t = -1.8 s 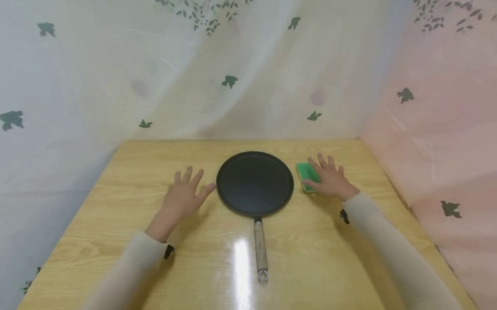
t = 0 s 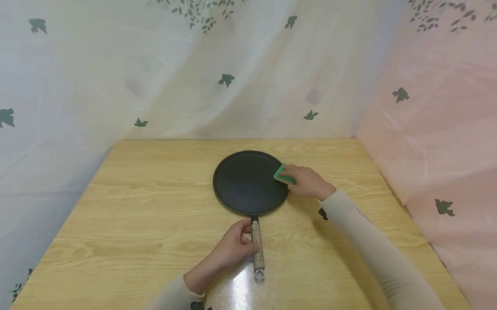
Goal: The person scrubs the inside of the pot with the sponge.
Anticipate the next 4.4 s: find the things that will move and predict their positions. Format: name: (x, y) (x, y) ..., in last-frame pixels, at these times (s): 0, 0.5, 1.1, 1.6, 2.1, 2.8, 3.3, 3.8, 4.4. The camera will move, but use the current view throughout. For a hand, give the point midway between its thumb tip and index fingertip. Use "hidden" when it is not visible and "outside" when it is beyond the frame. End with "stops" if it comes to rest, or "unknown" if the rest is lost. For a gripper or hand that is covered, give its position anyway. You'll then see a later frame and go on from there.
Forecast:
green and yellow sponge: (285, 175) (285, 178) (286, 184) (284, 190) (280, 197) (266, 206) (251, 208) (244, 207) (236, 206)
right hand: (285, 179) (285, 183) (285, 188) (282, 194) (277, 201) (265, 209) (249, 211) (242, 210) (235, 208)

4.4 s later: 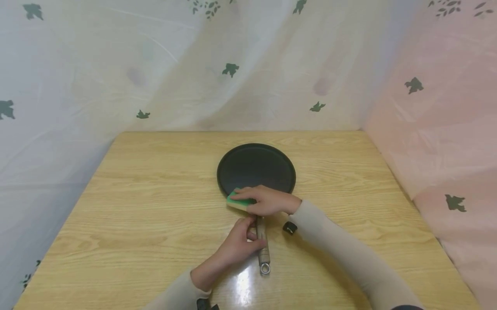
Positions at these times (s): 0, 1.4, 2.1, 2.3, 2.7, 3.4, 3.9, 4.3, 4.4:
green and yellow sponge: (241, 201) (225, 192) (222, 182) (221, 181) (221, 176) (221, 170) (224, 164) (231, 158) (234, 155)
right hand: (240, 202) (223, 190) (218, 179) (217, 177) (217, 172) (218, 167) (224, 163) (230, 159) (232, 158)

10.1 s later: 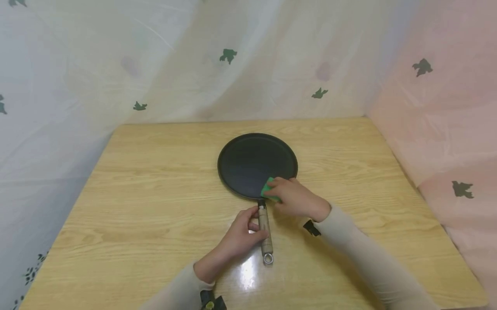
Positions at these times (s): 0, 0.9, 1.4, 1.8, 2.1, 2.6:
green and yellow sponge: (272, 190) (251, 188) (240, 181) (235, 178) (232, 175) (229, 165)
right hand: (271, 198) (250, 195) (238, 187) (233, 183) (230, 179) (226, 170)

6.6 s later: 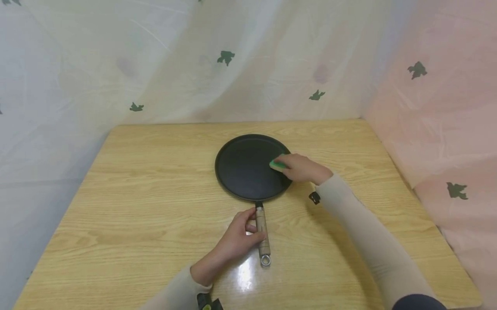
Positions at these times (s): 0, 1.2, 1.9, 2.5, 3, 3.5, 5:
green and yellow sponge: (280, 166) (276, 183) (269, 188) (258, 189) (246, 182) (240, 177) (236, 156)
right hand: (275, 166) (275, 187) (269, 195) (257, 195) (244, 188) (236, 183) (231, 159)

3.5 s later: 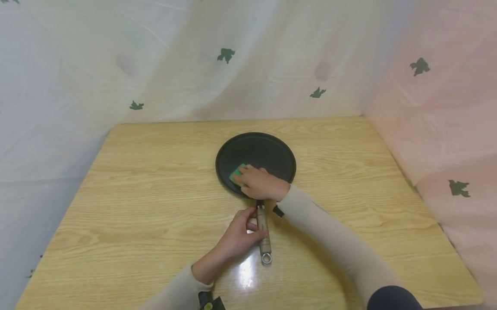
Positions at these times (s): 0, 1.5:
green and yellow sponge: (241, 176) (236, 155)
right hand: (236, 181) (232, 157)

